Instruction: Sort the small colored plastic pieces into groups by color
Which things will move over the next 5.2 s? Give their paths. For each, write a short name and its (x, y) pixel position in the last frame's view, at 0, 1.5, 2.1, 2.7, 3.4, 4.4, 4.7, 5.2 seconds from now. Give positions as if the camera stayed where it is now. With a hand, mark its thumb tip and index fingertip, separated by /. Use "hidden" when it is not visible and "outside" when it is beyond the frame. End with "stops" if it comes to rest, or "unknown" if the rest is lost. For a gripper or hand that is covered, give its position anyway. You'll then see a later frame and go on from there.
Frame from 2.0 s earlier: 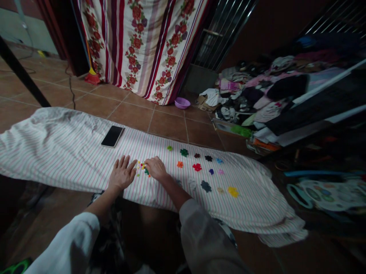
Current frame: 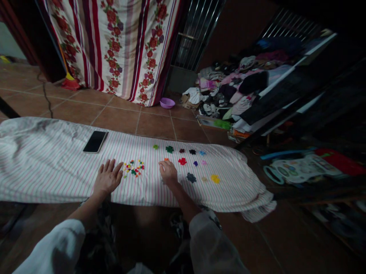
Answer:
small white plastic piece: (160, 163) (175, 177) hidden hidden hidden hidden hidden hidden
right hand: (162, 166)/(158, 164) (176, 177)/(174, 172) (175, 176)/(172, 175) (175, 177)/(172, 176) (175, 176)/(172, 174) (162, 174)/(156, 172) (143, 175)/(138, 174) (134, 172)/(131, 170)

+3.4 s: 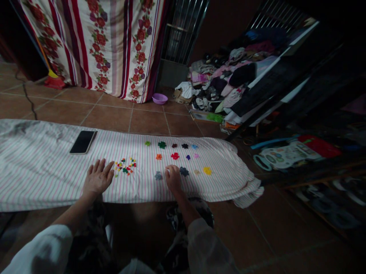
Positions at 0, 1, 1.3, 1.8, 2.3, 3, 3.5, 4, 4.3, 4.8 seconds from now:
small brown plastic piece: (124, 160) (124, 160) (124, 160) (124, 160) (124, 160) (124, 160) (124, 160) (124, 160) (123, 160) (137, 161)
right hand: (167, 171)/(165, 169) (153, 170)/(148, 168) (134, 173)/(130, 172) (126, 170)/(123, 168) (127, 169)/(123, 167) (126, 167)/(121, 167) (124, 168)/(121, 168) (123, 168)/(120, 168) (125, 166)/(123, 166) (138, 164)/(137, 163)

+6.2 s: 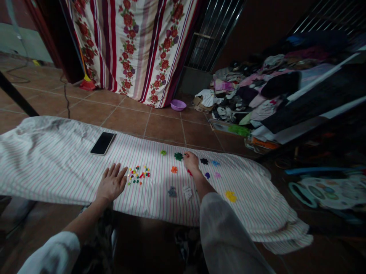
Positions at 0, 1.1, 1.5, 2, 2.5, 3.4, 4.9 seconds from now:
right hand: (187, 157)/(183, 154) (183, 160)/(181, 154) (180, 161)/(180, 155) (180, 161)/(180, 155) (181, 160)/(181, 154) (149, 174)/(148, 173) (154, 173)/(150, 171)

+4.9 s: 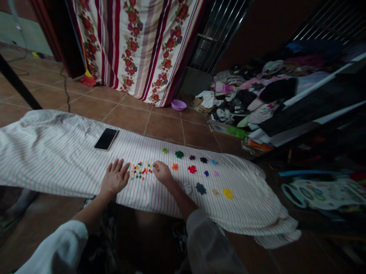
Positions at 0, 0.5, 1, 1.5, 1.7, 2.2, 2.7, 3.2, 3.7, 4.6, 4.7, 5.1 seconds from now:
small dark green plastic piece: (154, 166) (166, 161) (180, 154) (180, 153) (180, 154) (180, 154) hidden hidden hidden hidden hidden hidden
small red plastic piece: hidden hidden hidden hidden hidden hidden hidden hidden hidden (154, 171) (156, 172) (172, 168)
right hand: (156, 169)/(152, 167) (168, 164)/(164, 161) (181, 156)/(178, 154) (181, 153)/(178, 153) (181, 154)/(178, 153) (181, 155)/(178, 153) (181, 157)/(178, 155) (182, 158)/(178, 156) (164, 165)/(159, 164) (155, 174)/(152, 172) (158, 175)/(153, 172) (173, 171)/(170, 168)

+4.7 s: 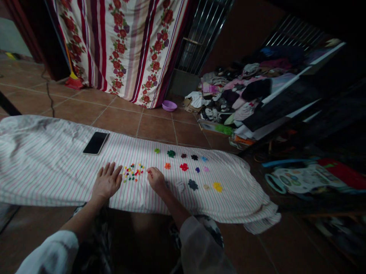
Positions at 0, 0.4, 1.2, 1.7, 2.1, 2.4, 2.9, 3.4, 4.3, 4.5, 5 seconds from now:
small red plastic piece: (149, 172) (165, 167) (188, 165) (187, 165) (187, 166) hidden hidden hidden hidden hidden hidden
small red plastic piece: hidden hidden hidden hidden hidden hidden hidden hidden (145, 170) (148, 171) (166, 166)
right hand: (151, 175)/(146, 173) (166, 170)/(163, 168) (190, 167)/(186, 164) (189, 167)/(185, 164) (190, 167)/(185, 166) (189, 167)/(185, 165) (176, 165)/(172, 164) (151, 171)/(147, 171) (146, 173)/(143, 172) (149, 174)/(146, 172) (168, 169)/(163, 166)

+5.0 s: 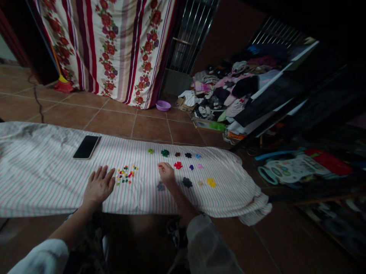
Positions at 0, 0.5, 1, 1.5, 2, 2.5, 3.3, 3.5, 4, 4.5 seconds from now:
small red plastic piece: (160, 166) (179, 160) (178, 161) hidden hidden hidden hidden hidden hidden hidden
right hand: (161, 168)/(156, 166) (181, 161)/(177, 159) (180, 161)/(176, 161) (175, 163)/(174, 162) (175, 163)/(174, 162) (173, 159)/(169, 157) (140, 171)/(136, 171) (137, 172)/(133, 171) stops

